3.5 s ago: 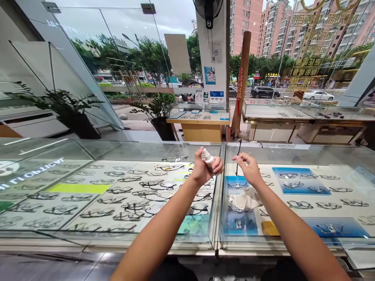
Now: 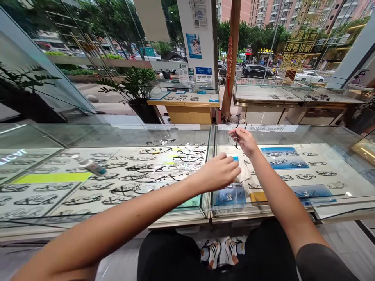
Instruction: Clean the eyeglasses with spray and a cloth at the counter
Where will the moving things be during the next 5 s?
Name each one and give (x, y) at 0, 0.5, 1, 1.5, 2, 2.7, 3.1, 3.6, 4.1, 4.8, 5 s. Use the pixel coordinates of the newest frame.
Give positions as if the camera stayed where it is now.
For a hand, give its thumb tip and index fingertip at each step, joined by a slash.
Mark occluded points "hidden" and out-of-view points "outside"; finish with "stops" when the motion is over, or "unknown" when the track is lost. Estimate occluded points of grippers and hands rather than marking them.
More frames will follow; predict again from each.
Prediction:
beige cleaning cloth: (241, 172) (232, 168) (219, 147) (220, 145) (223, 146) (216, 144) (218, 148) (216, 145) (223, 140) (226, 143) (227, 143)
left hand: (234, 173)/(232, 174) (236, 161)/(234, 163) (219, 136)/(218, 140) (223, 136)/(223, 139) (228, 140)/(225, 144) (218, 130)/(216, 137) (228, 138)/(223, 137) (219, 131)/(213, 134) (224, 137)/(226, 142) (231, 147)/(222, 135) (232, 145)/(230, 141)

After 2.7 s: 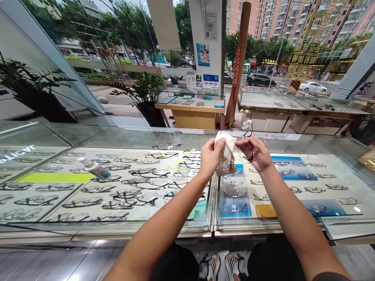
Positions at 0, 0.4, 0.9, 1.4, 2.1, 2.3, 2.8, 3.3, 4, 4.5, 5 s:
black half-rim eyeglasses: (247, 139) (248, 139) (244, 142) (242, 142) (245, 140) (246, 140) (238, 141) stops
beige cleaning cloth: (226, 153) (227, 157) (225, 154) (236, 150) (237, 153) (238, 153) (236, 158) (236, 159) (236, 156) (233, 154) (236, 157)
left hand: (227, 138)/(223, 144) (236, 147)/(230, 145) (227, 139)/(221, 142) (234, 146)/(234, 151) (240, 156)/(230, 143) (241, 155)/(237, 149) (239, 148)/(240, 153) (242, 154)/(239, 158) (242, 153)/(239, 152) (237, 147)/(236, 148) (239, 149)/(236, 159)
right hand: (250, 136)/(245, 143) (250, 136)/(246, 141) (243, 137)/(239, 141) (237, 140)/(237, 142) (240, 138)/(239, 141) (241, 138)/(240, 141) (237, 142)/(231, 145) (238, 142)/(231, 145) (239, 141)/(233, 143) (236, 144)/(235, 147) (239, 142)/(241, 145)

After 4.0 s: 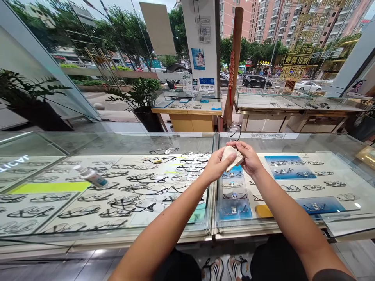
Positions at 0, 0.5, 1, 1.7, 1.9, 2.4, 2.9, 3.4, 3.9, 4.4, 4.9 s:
black half-rim eyeglasses: (234, 142) (235, 143) (236, 143) (234, 144) (234, 142) (233, 140) (232, 142) (232, 142) (235, 142) (230, 150) (229, 150)
beige cleaning cloth: (232, 158) (229, 156) (233, 159) (230, 158) (232, 157) (230, 157) (233, 158) (232, 160) (234, 161) (220, 147) (221, 145)
left hand: (239, 154)/(237, 153) (234, 148)/(233, 149) (236, 150)/(234, 161) (234, 148)/(233, 152) (233, 148)/(230, 157) (241, 157)/(237, 153) (233, 148)/(229, 158) (241, 155)/(236, 153) (231, 146)/(233, 154) (212, 133)/(222, 141) (214, 134)/(223, 140)
right hand: (236, 142)/(230, 145) (233, 145)/(232, 148) (236, 143)/(238, 146) (232, 145)/(231, 147) (234, 143)/(231, 148) (235, 141)/(238, 146) (233, 144)/(237, 146) (233, 144)/(237, 147) (235, 144)/(237, 146) (229, 150)/(233, 154) (228, 149)/(232, 153)

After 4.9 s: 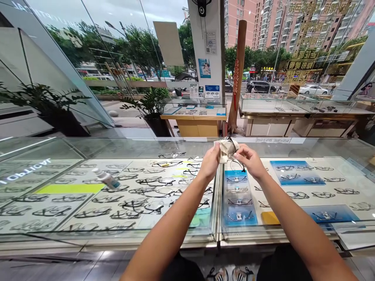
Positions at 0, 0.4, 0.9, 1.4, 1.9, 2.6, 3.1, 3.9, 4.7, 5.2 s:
black half-rim eyeglasses: (234, 155) (235, 157) (235, 156) (234, 161) (236, 159) (235, 160) (234, 158) (245, 147) (258, 140) (248, 132)
beige cleaning cloth: (226, 150) (228, 153) (228, 153) (225, 154) (228, 154) (228, 154) (225, 151) (229, 151) (250, 188) (250, 188)
left hand: (219, 139)/(228, 145) (235, 154)/(232, 148) (234, 154)/(232, 152) (234, 152)/(230, 153) (236, 157)/(233, 150) (237, 155)/(232, 151) (220, 141)/(225, 147) (215, 139)/(220, 141) (242, 163)/(240, 151) (232, 143)/(231, 99)
right hand: (233, 154)/(237, 158) (235, 155)/(238, 159) (235, 156)/(238, 160) (232, 161)/(236, 164) (236, 157)/(235, 161) (234, 157)/(232, 159) (234, 157)/(234, 160) (245, 143)/(246, 146) (260, 136)/(260, 141) (248, 129)/(250, 136)

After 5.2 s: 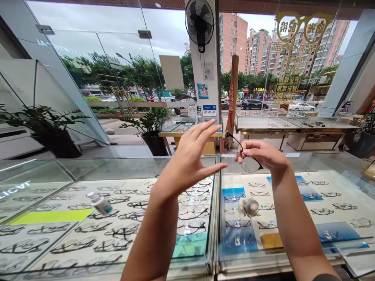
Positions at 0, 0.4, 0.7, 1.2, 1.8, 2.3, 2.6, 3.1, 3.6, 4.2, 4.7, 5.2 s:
black half-rim eyeglasses: (241, 153) (240, 159) (239, 162) (226, 135) (225, 132) (225, 130) (226, 130) (226, 130) (222, 131) (225, 129) stops
left hand: (228, 163)/(226, 126) (228, 166)/(230, 137) (228, 165)/(228, 143) (215, 147)/(202, 125) (215, 140)/(195, 120) (217, 137)/(199, 123) (217, 138)/(200, 124) (218, 138)/(199, 124) (218, 138)/(198, 124) (217, 136)/(201, 122) (218, 136)/(203, 122) (220, 137)/(198, 119)
right hand: (242, 151)/(244, 156) (240, 159)/(241, 165) (237, 162)/(240, 168) (246, 149)/(250, 125) (240, 144)/(248, 124) (241, 139)/(250, 124) (241, 139)/(250, 124) (243, 138)/(250, 122) (241, 139)/(245, 123) (240, 138)/(247, 123) (241, 138)/(248, 120) (241, 138)/(249, 118)

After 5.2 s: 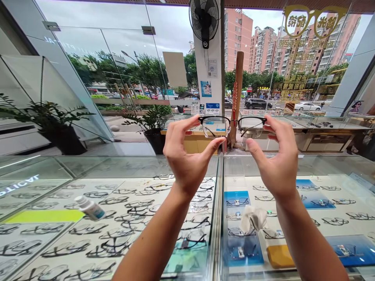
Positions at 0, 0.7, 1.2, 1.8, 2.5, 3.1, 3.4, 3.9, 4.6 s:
left hand: (225, 138)/(200, 116) (222, 134)/(196, 111) (224, 142)/(189, 113) (224, 138)/(201, 119) (227, 142)/(204, 119) (227, 141)/(202, 117) (228, 141)/(202, 117) (225, 143)/(199, 119) (209, 131)/(202, 119)
right hand: (250, 139)/(260, 115) (244, 141)/(259, 116) (253, 142)/(262, 115) (265, 128)/(261, 123) (265, 130)/(265, 127) (264, 126)/(259, 124) (264, 126)/(259, 124) (260, 129)/(255, 130) (261, 130)/(252, 128)

